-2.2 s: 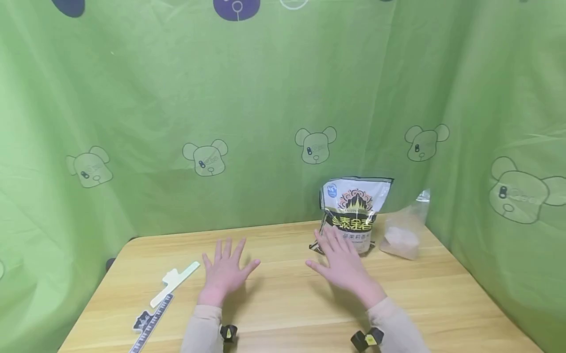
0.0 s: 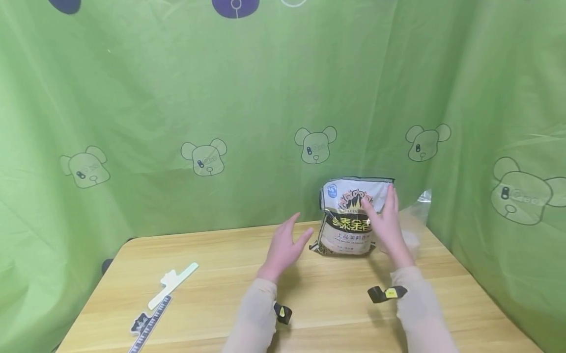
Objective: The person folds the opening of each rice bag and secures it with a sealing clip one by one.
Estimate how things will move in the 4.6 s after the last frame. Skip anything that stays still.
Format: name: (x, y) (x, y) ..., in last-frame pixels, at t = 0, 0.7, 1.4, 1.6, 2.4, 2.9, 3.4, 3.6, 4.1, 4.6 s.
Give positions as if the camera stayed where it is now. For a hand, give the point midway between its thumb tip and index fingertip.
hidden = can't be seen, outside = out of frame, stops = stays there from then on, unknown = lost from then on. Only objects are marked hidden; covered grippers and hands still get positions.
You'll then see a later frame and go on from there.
printed rice bag: (349, 218) (349, 218) (349, 218) (349, 218) (345, 219) (335, 222) (326, 225) (322, 227) (315, 231) (305, 237)
left hand: (319, 219) (331, 204) (340, 205) (341, 206) (337, 208) (326, 212) (317, 216) (313, 217) (304, 222) (294, 229)
right hand: (392, 191) (393, 187) (389, 188) (386, 188) (381, 192) (375, 197) (366, 201) (362, 202) (353, 206) (344, 212)

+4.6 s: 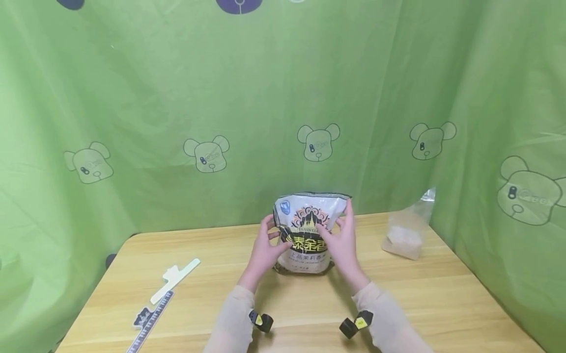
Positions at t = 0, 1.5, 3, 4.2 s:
printed rice bag: (307, 235) (285, 251) stops
left hand: (296, 227) (273, 244) (257, 230) (262, 226)
right hand: (347, 210) (325, 226) (339, 214) (293, 199)

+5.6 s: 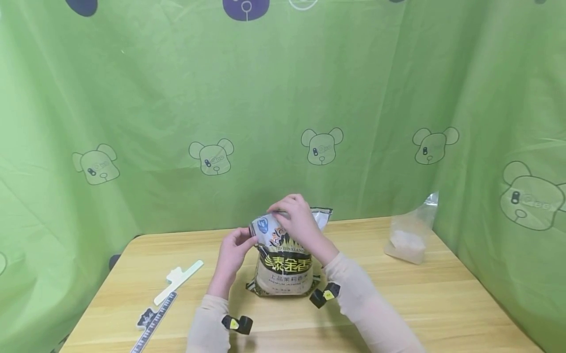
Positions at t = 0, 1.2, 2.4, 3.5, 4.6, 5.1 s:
left hand: (271, 234) (269, 235) (272, 229) (274, 230) (290, 214) (289, 216)

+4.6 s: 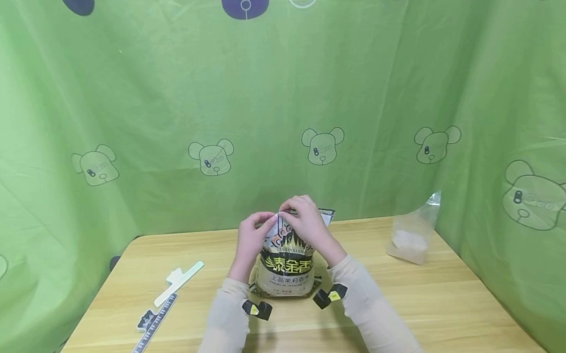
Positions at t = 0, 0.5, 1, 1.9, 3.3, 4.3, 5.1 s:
left hand: (290, 215) (290, 216) (285, 222) (277, 229) (275, 231) (289, 218) (285, 223)

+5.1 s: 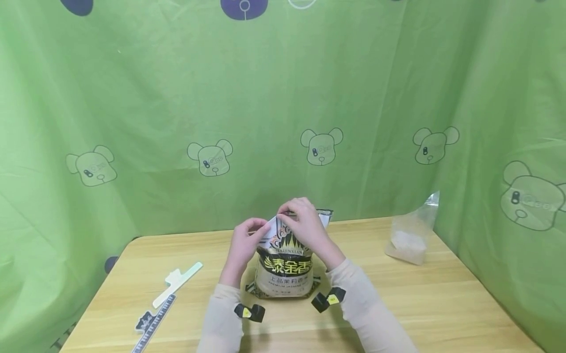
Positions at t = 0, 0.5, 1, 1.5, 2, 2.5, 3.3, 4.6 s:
left hand: (284, 223) (278, 229) (272, 234) (270, 237) (267, 238) (239, 246) (180, 272) (166, 310)

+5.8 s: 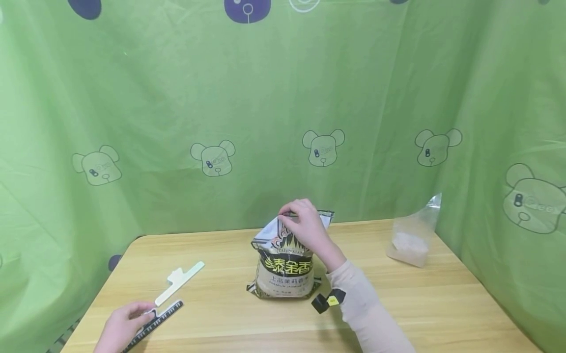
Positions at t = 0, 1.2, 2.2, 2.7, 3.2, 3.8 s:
dark patterned sealing clip: (154, 324) (168, 295) (194, 266) (208, 253) (221, 245) (233, 238)
left hand: (171, 308) (185, 281) (210, 253) (223, 242) (231, 235) (242, 232)

